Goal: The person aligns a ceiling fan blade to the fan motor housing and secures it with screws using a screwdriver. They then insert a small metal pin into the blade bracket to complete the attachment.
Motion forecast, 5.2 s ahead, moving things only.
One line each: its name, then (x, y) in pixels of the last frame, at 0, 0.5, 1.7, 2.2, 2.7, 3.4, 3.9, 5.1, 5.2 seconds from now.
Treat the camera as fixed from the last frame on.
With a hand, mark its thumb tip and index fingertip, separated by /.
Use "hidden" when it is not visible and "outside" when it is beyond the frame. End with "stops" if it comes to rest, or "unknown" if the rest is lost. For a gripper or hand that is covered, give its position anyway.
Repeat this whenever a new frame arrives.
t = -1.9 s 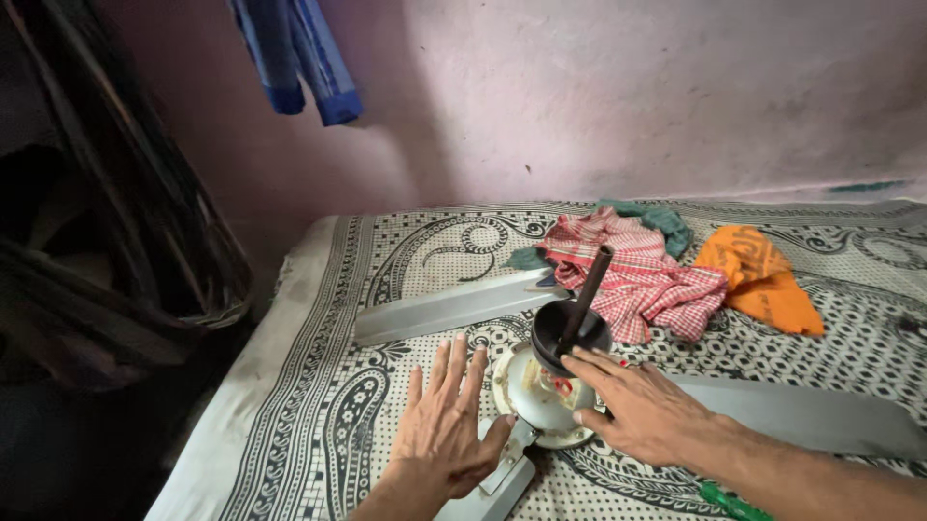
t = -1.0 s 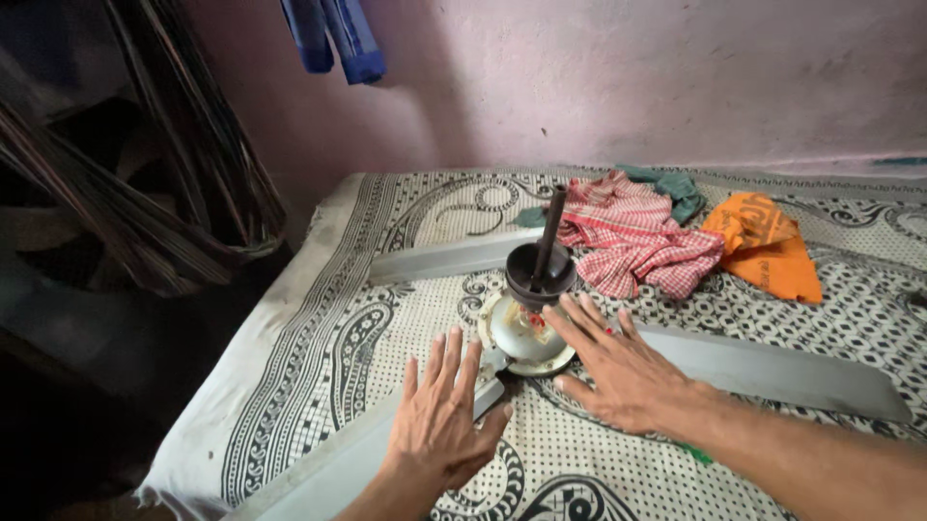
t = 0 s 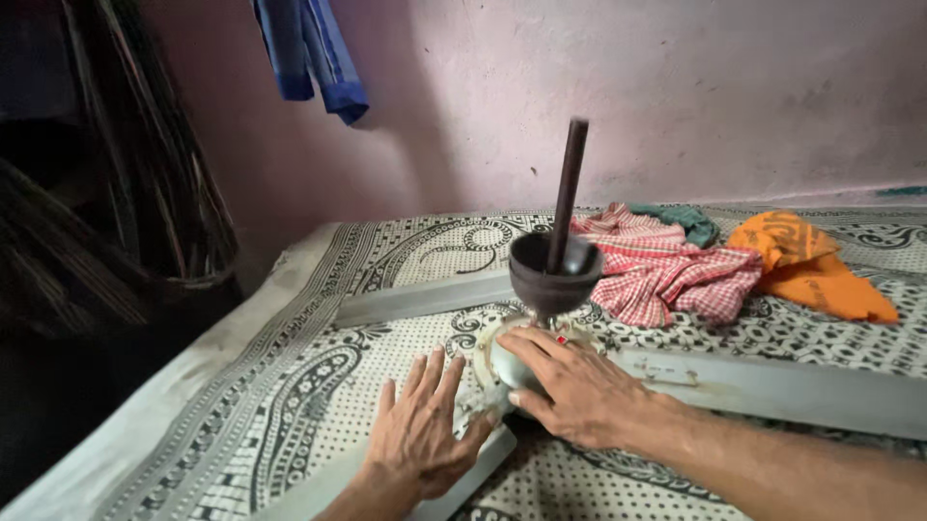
left hand: (492, 419)/(453, 357) (477, 429)/(440, 366) (482, 465)/(462, 406) (479, 453)/(449, 379) (482, 451)/(451, 396) (472, 452)/(449, 375) (475, 460)/(449, 381) (470, 448)/(445, 373) (465, 451)/(444, 375)
right hand: (512, 396)/(502, 335) (508, 383)/(500, 335) (524, 340)/(526, 328) (542, 303)/(541, 289) (537, 314)/(544, 298) (541, 323)/(541, 307) (531, 333)/(536, 308) (485, 392)/(460, 341) (492, 410)/(465, 360)

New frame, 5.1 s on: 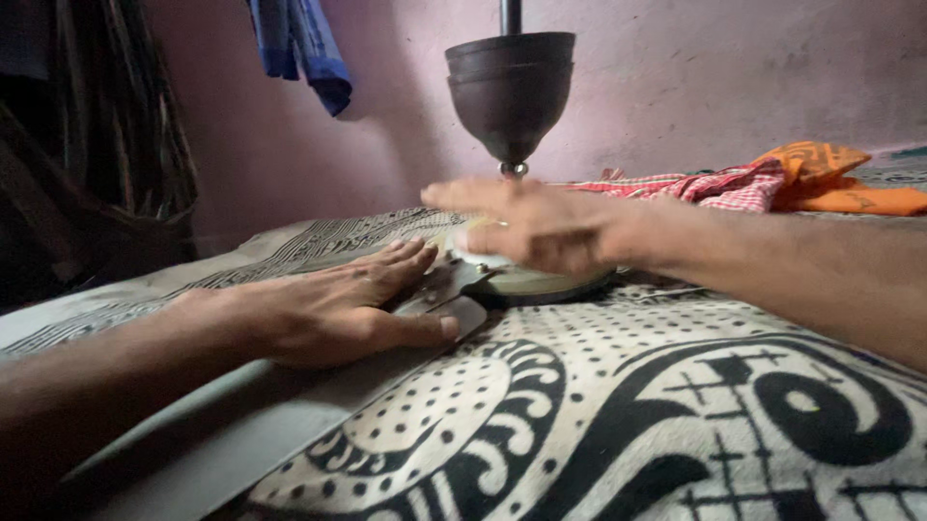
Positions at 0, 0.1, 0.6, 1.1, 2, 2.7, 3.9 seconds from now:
green-handled screwdriver: hidden hidden hidden outside (859, 255) (558, 189) (477, 95)
left hand: (432, 323)/(412, 263) (423, 324)/(409, 263) (446, 312)/(438, 268) (627, 306)/(614, 232) (697, 288)/(654, 224) (422, 165)/(437, 179) (390, 270)/(376, 282)
right hand: (458, 241)/(429, 190) (469, 279)/(437, 229) (533, 270)/(486, 238) (657, 258)/(641, 246) (710, 234)/(717, 252) (472, 192)/(485, 210) (465, 49)/(474, 57)

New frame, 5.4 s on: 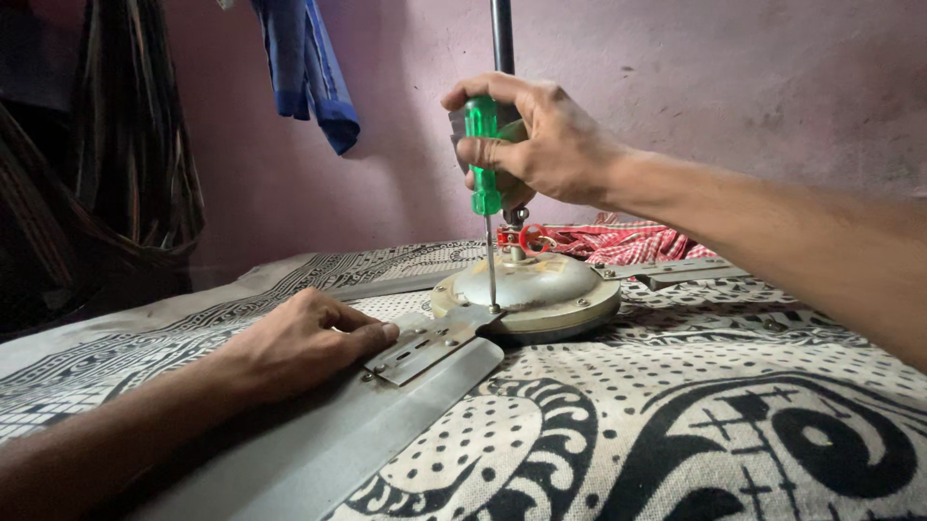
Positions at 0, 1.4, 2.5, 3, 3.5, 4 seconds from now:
right hand: (452, 154)/(436, 110) (461, 139)/(442, 105) (487, 149)/(462, 106) (475, 162)/(460, 116) (490, 156)/(471, 118) (466, 165)/(453, 117)

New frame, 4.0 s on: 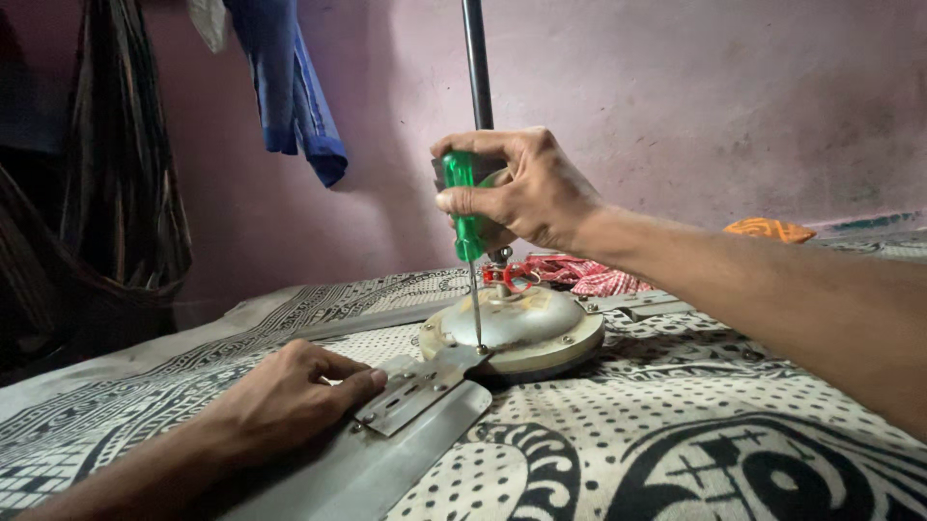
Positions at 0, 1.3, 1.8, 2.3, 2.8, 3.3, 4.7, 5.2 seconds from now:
right hand: (448, 205)/(434, 159) (464, 205)/(432, 149) (442, 206)/(479, 161) (463, 203)/(438, 132) (453, 210)/(452, 149) (453, 175)/(461, 148) (489, 208)/(453, 144) (482, 210)/(467, 152)

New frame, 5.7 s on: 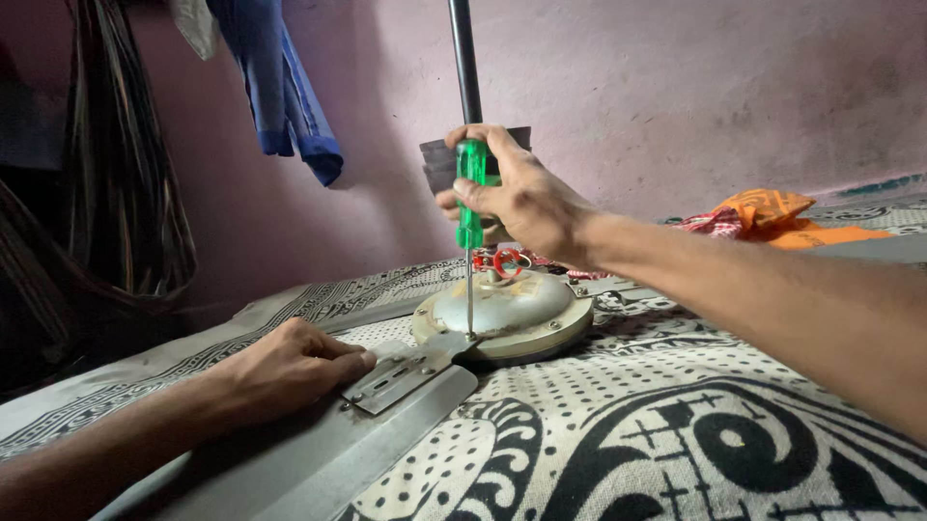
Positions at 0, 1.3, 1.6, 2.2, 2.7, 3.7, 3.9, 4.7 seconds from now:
right hand: (458, 190)/(449, 146) (450, 213)/(451, 157) (432, 191)/(437, 148) (440, 196)/(431, 154) (468, 170)/(442, 126) (477, 174)/(467, 141) (474, 181)/(456, 132) (459, 184)/(461, 139)

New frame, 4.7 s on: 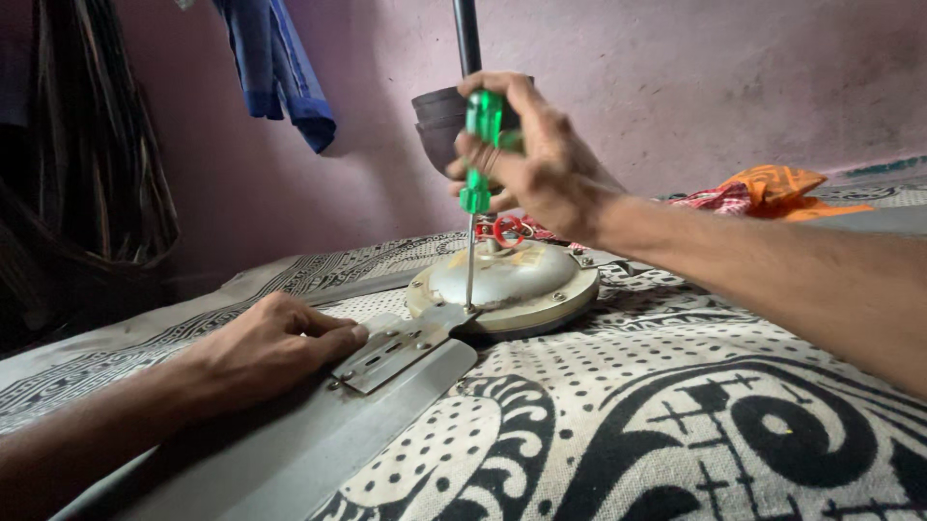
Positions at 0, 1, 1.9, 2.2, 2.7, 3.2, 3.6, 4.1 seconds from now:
right hand: (463, 140)/(466, 90) (477, 121)/(462, 86) (463, 145)/(447, 89) (462, 148)/(439, 86) (501, 163)/(466, 96) (451, 155)/(428, 87) (446, 173)/(463, 94) (472, 145)/(474, 96)

